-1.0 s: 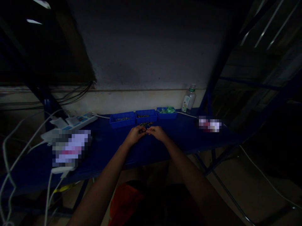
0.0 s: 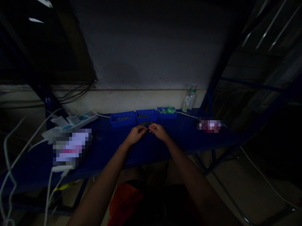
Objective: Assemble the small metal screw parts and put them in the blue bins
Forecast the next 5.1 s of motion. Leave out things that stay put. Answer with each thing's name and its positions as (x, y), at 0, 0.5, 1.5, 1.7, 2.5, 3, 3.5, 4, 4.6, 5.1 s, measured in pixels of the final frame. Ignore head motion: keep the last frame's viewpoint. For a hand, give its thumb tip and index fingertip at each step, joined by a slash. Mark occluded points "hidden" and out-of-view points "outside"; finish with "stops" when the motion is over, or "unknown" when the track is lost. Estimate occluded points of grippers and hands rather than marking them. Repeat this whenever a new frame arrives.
small metal screw assembly: (145, 129) (146, 129) (142, 127) (140, 118) hidden hidden hidden hidden hidden hidden
left hand: (146, 130)/(147, 131) (147, 131)/(148, 130) (143, 128)/(143, 128) (140, 118)/(140, 117) (142, 132)/(143, 132) stops

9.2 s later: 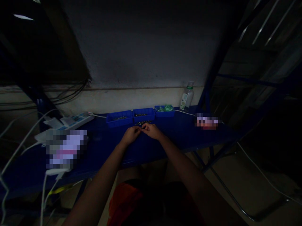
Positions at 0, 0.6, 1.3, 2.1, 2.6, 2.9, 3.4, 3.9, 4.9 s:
small metal screw assembly: (141, 128) (141, 128) (141, 129) (142, 127) (140, 127) (137, 118) hidden hidden hidden
left hand: (141, 131)/(142, 132) (141, 131)/(142, 131) (141, 131)/(142, 131) (141, 129)/(142, 129) (141, 130)/(141, 130) (138, 119)/(137, 119) (141, 124)/(140, 125) (138, 129)/(139, 127) (142, 133)/(142, 132)
right hand: (143, 130)/(142, 129) (142, 130)/(142, 129) (142, 131)/(142, 129) (143, 130)/(143, 129) (142, 128)/(143, 126) (147, 126)/(147, 124) (150, 125)/(149, 122) (149, 125)/(149, 122) (141, 129)/(141, 128)

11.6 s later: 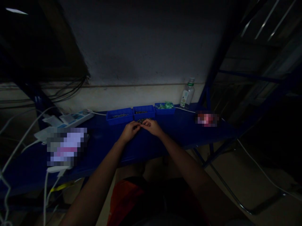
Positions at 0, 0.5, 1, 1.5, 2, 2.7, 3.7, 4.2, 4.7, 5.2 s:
small metal screw assembly: (141, 125) (142, 126) (141, 125) (136, 115) hidden hidden hidden hidden hidden hidden
left hand: (141, 127)/(142, 126) (142, 127)/(143, 127) (141, 128)/(142, 128) (137, 117)/(136, 117) (137, 110)/(136, 111) (135, 126)/(134, 125) (141, 126)/(141, 128) stops

